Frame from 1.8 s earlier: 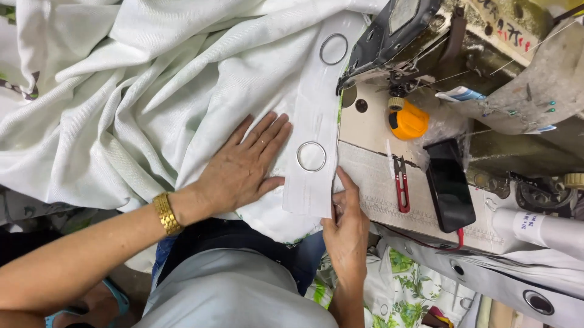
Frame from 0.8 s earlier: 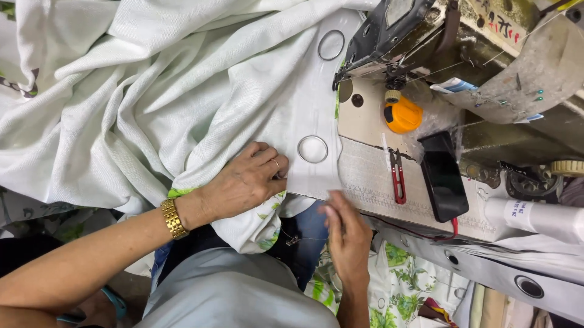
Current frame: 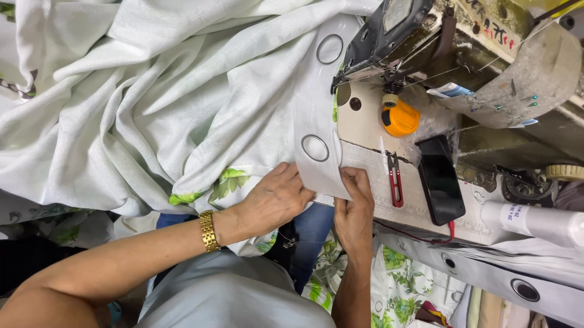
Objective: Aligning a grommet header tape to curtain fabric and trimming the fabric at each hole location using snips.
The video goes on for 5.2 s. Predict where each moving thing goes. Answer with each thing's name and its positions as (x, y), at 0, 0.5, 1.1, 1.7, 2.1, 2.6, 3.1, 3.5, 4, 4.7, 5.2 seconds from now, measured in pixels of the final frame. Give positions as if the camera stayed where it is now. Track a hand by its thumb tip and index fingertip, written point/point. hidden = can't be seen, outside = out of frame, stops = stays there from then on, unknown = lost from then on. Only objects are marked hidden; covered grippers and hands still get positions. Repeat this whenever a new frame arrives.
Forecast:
white floral curtain fabric: (173, 108) (176, 105) (172, 100) (175, 105) (179, 110) (179, 111) (199, 71) (183, 73) stops
white grommet header tape: (316, 122) (315, 121) (318, 119) (320, 120) (317, 123) (316, 120) (345, 89) (338, 47) stops
red thread snips: (395, 179) (395, 179) (395, 179) (395, 179) (391, 184) (371, 197) (323, 198) (355, 169) (340, 155) (342, 155) (337, 164)
left hand: (312, 191)/(306, 192) (306, 185)/(298, 189) (313, 192)/(300, 185) (309, 186)/(319, 185) (319, 197)/(324, 182) (318, 185)/(320, 184) (352, 166)/(350, 168) (334, 140)/(331, 138) (337, 139)/(333, 145) (338, 141)/(338, 146) (336, 143)/(339, 146)
right hand: (340, 185)/(330, 174) (345, 190)/(333, 177) (338, 190)/(340, 170) (376, 184)/(383, 173) (399, 193)/(394, 188) (362, 204)/(371, 204) (300, 200)/(320, 172) (349, 178)/(343, 159) (344, 160)/(320, 169) (347, 156)/(326, 166) (348, 156)/(326, 166)

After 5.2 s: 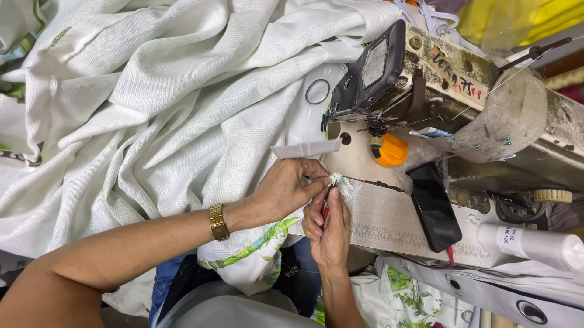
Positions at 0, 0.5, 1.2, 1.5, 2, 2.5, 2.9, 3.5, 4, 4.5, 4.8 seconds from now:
white floral curtain fabric: (178, 128) (179, 129) (180, 131) (179, 130) (179, 132) (176, 131) (180, 127) (194, 119) (184, 128) (173, 132) (173, 132)
white grommet header tape: (306, 137) (306, 137) (306, 137) (306, 137) (306, 137) (306, 137) (306, 137) (306, 137) (324, 147) (303, 163) (300, 165)
red thread snips: (326, 208) (329, 206) (331, 205) (331, 208) (333, 208) (337, 205) (341, 207) (340, 224) (385, 190) (394, 190) (394, 190)
left hand: (326, 182)/(328, 183) (330, 181)/(332, 184) (332, 184)/(335, 189) (331, 184)/(334, 188) (330, 184)/(333, 186) (329, 181)/(331, 185) (335, 187)/(337, 186) (355, 191)/(353, 189) (321, 214)/(328, 178) (252, 213)/(256, 206) (282, 237)/(278, 209)
right hand: (338, 190)/(319, 201) (341, 190)/(322, 201) (340, 191)/(325, 202) (344, 190)/(327, 203) (345, 191)/(329, 203) (349, 190)/(330, 203) (352, 194)/(335, 208) (358, 212)/(339, 232) (382, 193)/(399, 174) (314, 212)/(317, 209) (313, 216)/(321, 211)

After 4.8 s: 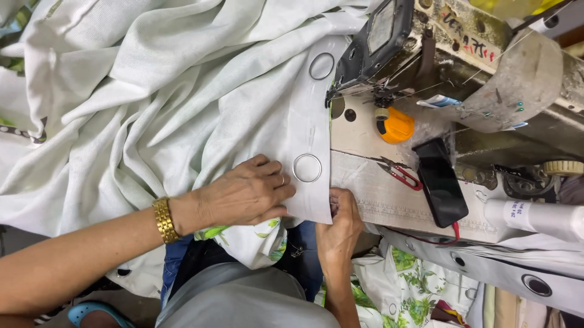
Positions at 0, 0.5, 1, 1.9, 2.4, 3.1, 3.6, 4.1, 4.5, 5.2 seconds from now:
white floral curtain fabric: (178, 117) (179, 115) (182, 114) (181, 121) (183, 118) (184, 109) (184, 109) (183, 119) (184, 116) (185, 106)
white grommet header tape: (310, 142) (316, 126) (313, 139) (309, 141) (311, 159) (309, 148) (308, 143) (311, 142) stops
left hand: (291, 220)/(285, 193) (314, 163)/(326, 152) (314, 202)/(321, 194) (312, 208)/(314, 202) (314, 129)/(331, 136) (321, 142)/(326, 110) (323, 132)/(324, 116) (327, 125)/(324, 124) (318, 121)/(323, 121) (319, 112)/(325, 114)
right hand: (321, 200)/(329, 195) (325, 195)/(330, 192) (324, 206)/(324, 200) (316, 218)/(319, 211) (321, 221)/(323, 221) (318, 215)/(320, 212) (316, 215)/(318, 213) (317, 218)/(319, 213) (316, 218)/(319, 211) (316, 216)/(321, 205)

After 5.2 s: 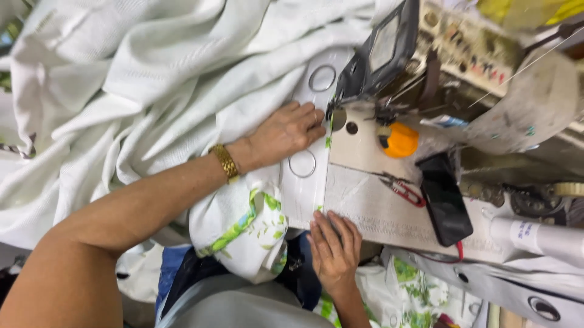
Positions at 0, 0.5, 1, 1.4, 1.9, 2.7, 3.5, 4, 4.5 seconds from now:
white grommet header tape: (306, 153) (306, 148) (309, 156) (307, 152) (306, 146) (305, 112) (308, 111) stops
left hand: (313, 126)/(319, 127) (311, 119)/(319, 119) (314, 133)/(310, 137) (312, 130)/(309, 134) (312, 124)/(307, 128) (303, 204)/(323, 199) (302, 183)/(309, 178) (309, 178)/(313, 173) (313, 178)/(318, 171)
right hand: (307, 232)/(312, 222) (305, 231)/(310, 219) (310, 229)/(313, 216) (307, 229)/(312, 214) (301, 224)/(310, 204) (310, 206)/(316, 185) (305, 203)/(316, 183) (324, 194)/(324, 176) (324, 193)/(323, 182)

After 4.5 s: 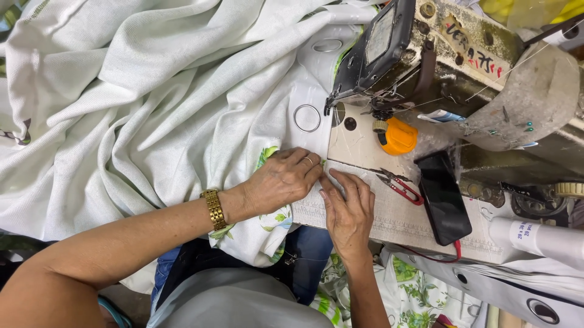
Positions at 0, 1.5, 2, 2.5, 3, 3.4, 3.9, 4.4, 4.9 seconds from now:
white floral curtain fabric: (172, 118) (167, 116) (167, 115) (171, 118) (173, 111) (173, 106) (170, 93) (173, 69) (155, 94)
white grommet header tape: (310, 104) (306, 93) (311, 74) (317, 61) (317, 49) (320, 39) (329, 37) (285, 51) (284, 54)
red thread snips: (401, 187) (401, 187) (401, 187) (393, 187) (389, 188) (354, 180) (331, 160) (364, 176) (399, 192)
left hand: (311, 174)/(316, 167) (298, 164)/(309, 156) (306, 138)/(312, 136) (303, 118)/(314, 119) (306, 110)/(314, 109) (314, 102)/(344, 82) (311, 94)/(302, 88) (289, 109)/(300, 93) (294, 113)/(294, 109)
right hand: (321, 190)/(320, 178) (304, 184)/(311, 163) (304, 167)/(316, 142) (383, 186)/(393, 170) (393, 197)/(393, 190) (346, 186)/(354, 170) (320, 164)/(334, 158) (404, 168)/(424, 163) (375, 96)/(383, 106)

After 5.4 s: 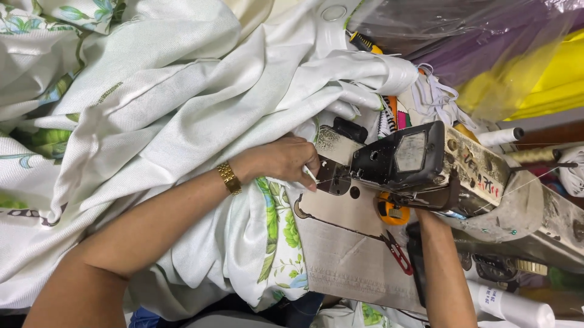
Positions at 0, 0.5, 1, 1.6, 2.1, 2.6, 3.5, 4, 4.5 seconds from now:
large black-handled scissors: hidden hidden (389, 240) (357, 240) (357, 240) (358, 240) (364, 243) (351, 233) (353, 232)
left hand: (313, 192)/(310, 183) (311, 184)/(305, 179) (307, 180)/(306, 179) (309, 179)/(306, 176) stops
right hand: (372, 177)/(380, 181) (391, 187)/(402, 190) (385, 224)/(397, 229) (323, 194)/(331, 200) (321, 192)/(326, 195) (325, 196)/(332, 198) (328, 201)/(335, 203) (319, 205)/(331, 200) (321, 206)/(328, 195)

